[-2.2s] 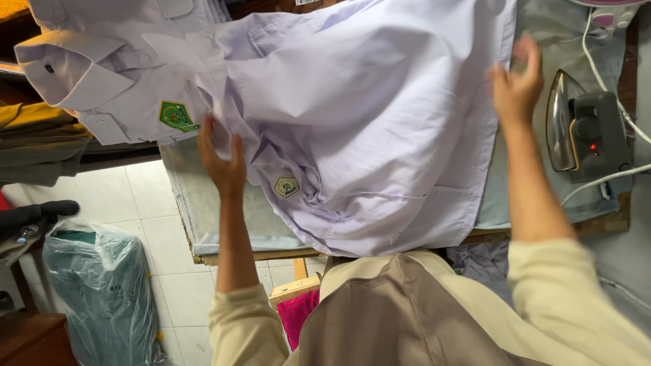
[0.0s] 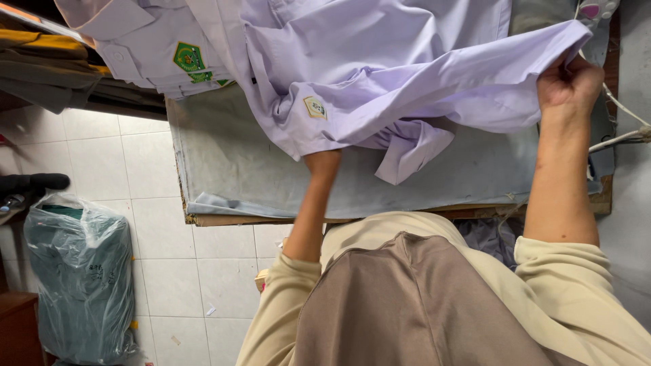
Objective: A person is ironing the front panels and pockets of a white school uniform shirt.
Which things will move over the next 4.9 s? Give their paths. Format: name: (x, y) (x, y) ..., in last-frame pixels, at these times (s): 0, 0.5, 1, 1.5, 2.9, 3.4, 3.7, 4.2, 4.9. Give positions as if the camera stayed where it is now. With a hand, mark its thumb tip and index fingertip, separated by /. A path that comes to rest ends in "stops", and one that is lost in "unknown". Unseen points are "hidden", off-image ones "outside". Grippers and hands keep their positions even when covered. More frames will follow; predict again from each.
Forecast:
white school uniform shirt: (376, 66) (375, 76) (386, 120) (388, 120) (387, 118) (389, 105) stops
gray electric iron: (574, 111) (574, 111) (574, 111) (574, 111) (574, 111) (573, 110) (570, 106) (492, 154) (511, 84)
left hand: (336, 139)/(320, 130) (384, 184)/(390, 180) (259, 308)/(252, 314) (281, 129)/(245, 131) (341, 201)/(346, 185) (355, 178)/(350, 159) (339, 156)/(320, 104) (331, 129)/(299, 84) (349, 138)/(345, 86)
right hand: (568, 56)/(576, 38) (573, 73)/(577, 70) (503, 245)/(509, 246) (493, 69)/(516, 67) (505, 177)/(521, 182) (549, 133)/(565, 138) (568, 84)/(599, 95) (467, 158)/(495, 159) (476, 98)/(510, 86)

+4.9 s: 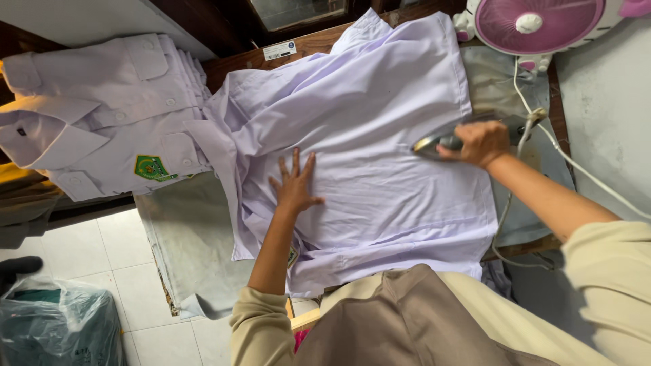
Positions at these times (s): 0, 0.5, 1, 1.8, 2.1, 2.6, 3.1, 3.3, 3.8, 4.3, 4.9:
white school uniform shirt: (356, 158) (356, 158) (356, 158) (356, 158) (364, 147) (358, 152) (343, 156) (346, 152) (340, 151) (337, 154) (342, 157)
gray electric iron: (468, 140) (459, 131) (448, 133) (403, 147) (369, 162) (319, 170) (261, 186) (257, 184) (247, 194) (241, 196) (292, 199)
left hand: (324, 208)/(312, 158) (309, 225)/(298, 174) (299, 240)/(276, 189) (272, 208)/(259, 195) (241, 220)/(236, 213) (221, 222)/(216, 220) (213, 222)/(203, 211) (246, 233)/(223, 232) (218, 239)/(218, 238) (238, 241)/(226, 243) (248, 242)/(246, 243)
right hand: (438, 157)/(467, 144) (430, 148)/(459, 136) (422, 147)/(450, 135) (381, 156)/(407, 145) (355, 181)/(374, 166) (300, 182)/(319, 170) (246, 206)/(260, 188) (235, 201)/(250, 186) (239, 224)/(244, 206) (232, 222)/(236, 205) (281, 211)/(301, 196)

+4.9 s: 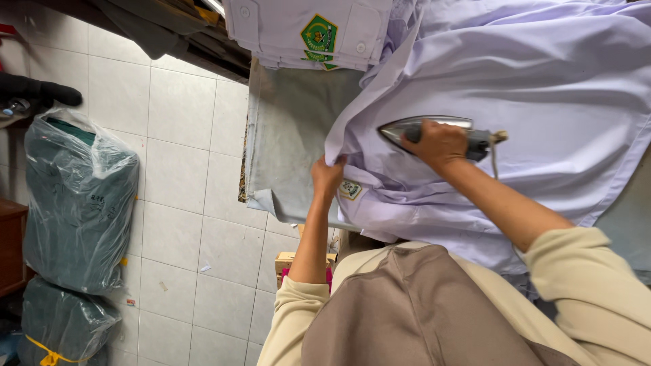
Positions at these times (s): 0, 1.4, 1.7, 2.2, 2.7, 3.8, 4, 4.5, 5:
white school uniform shirt: (493, 117) (481, 114) (484, 127) (484, 127) (484, 127) (487, 125) (479, 119) (488, 123) (498, 132)
gray electric iron: (432, 137) (386, 124) (417, 105) (498, 145) (433, 174) (548, 106) (545, 129) (509, 168) (576, 195)
left hand: (348, 163)/(339, 164) (336, 167)/(315, 160) (399, 214)/(398, 190) (408, 227)/(424, 211) (402, 232)/(407, 209) (545, 236)/(547, 232) (548, 245)/(548, 243) (564, 272)/(565, 269) (423, 222)/(418, 207)
right hand: (400, 146)/(429, 139) (356, 152)/(371, 134) (383, 116)/(407, 102) (461, 151)/(497, 149) (399, 183)/(425, 181) (511, 103)/(551, 103) (507, 139)/(545, 128) (475, 179)/(506, 173) (539, 198)/(577, 199)

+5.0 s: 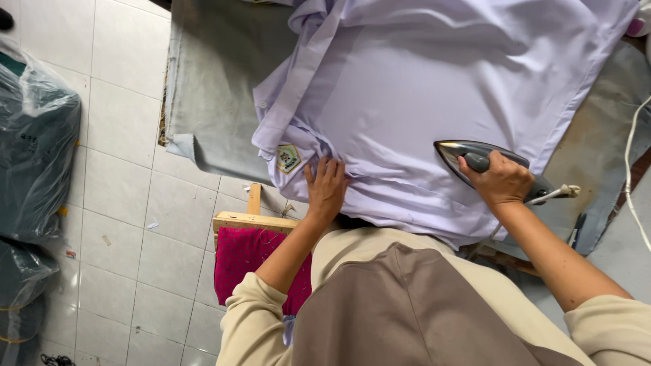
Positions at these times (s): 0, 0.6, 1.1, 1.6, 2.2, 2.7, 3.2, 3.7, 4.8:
white school uniform shirt: (427, 97) (427, 97) (427, 97) (427, 97) (427, 97) (415, 108) (411, 108) (416, 107) (420, 110)
gray electric iron: (490, 171) (412, 169) (384, 160) (376, 112) (441, 169) (489, 127) (528, 124) (527, 174) (511, 186)
left hand: (350, 188)/(344, 171) (332, 180)/(332, 183) (331, 183)/(335, 183) (329, 182)/(334, 183) (332, 185)/(335, 185) (440, 236)/(440, 233) (470, 264)/(472, 256) (487, 266)/(482, 261) (306, 147)/(297, 149)
right hand: (458, 171)/(491, 175) (377, 180)/(403, 178) (351, 169)/(376, 168) (340, 124)/(370, 120) (410, 178)/(440, 176) (453, 130)/(490, 127) (496, 113)/(530, 124) (489, 174)/(523, 182) (471, 188)/(505, 192)

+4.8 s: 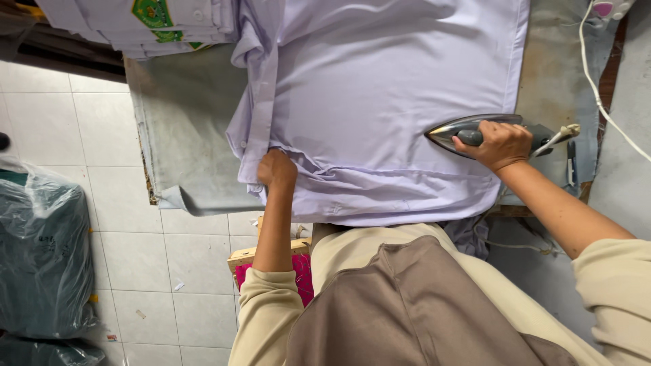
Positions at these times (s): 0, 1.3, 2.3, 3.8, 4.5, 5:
gray electric iron: (488, 137) (432, 145) (384, 119) (513, 123) (470, 134) (446, 85)
right hand: (452, 152)/(485, 145) (399, 166)/(427, 156) (352, 138)/(378, 128) (481, 128)/(514, 125) (439, 155)/(465, 144) (416, 86)/(445, 87)

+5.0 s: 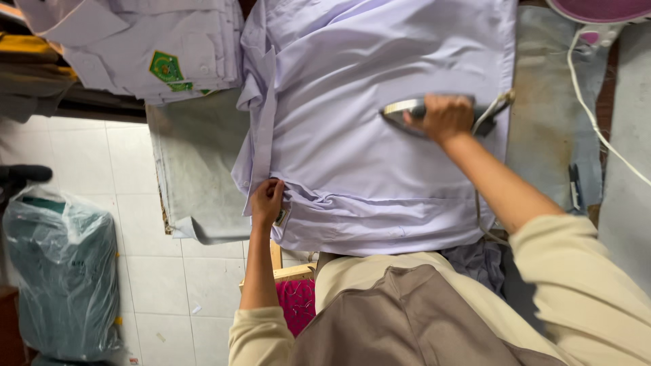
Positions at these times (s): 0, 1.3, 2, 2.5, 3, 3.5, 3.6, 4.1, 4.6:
white school uniform shirt: (381, 122) (384, 117) (380, 127) (373, 127) (376, 97) (376, 103) (373, 102) (379, 125) (378, 126)
gray electric iron: (437, 114) (558, 158) stops
left hand: (282, 187)/(281, 193) (275, 202)/(248, 201) (258, 199)/(252, 197) (242, 211)/(240, 217) (274, 104)/(269, 83) (277, 181)/(280, 189) (273, 179)/(271, 182) (236, 214)/(237, 212) (253, 183)/(246, 181)
right hand: (407, 116)/(436, 116) (430, 253)/(450, 240) (424, 268)/(444, 249) (447, 250)/(453, 263) (520, 100)/(499, 106) (493, 189)/(502, 199) (495, 186)/(507, 191) (504, 205)/(509, 207) (501, 209)/(509, 213)

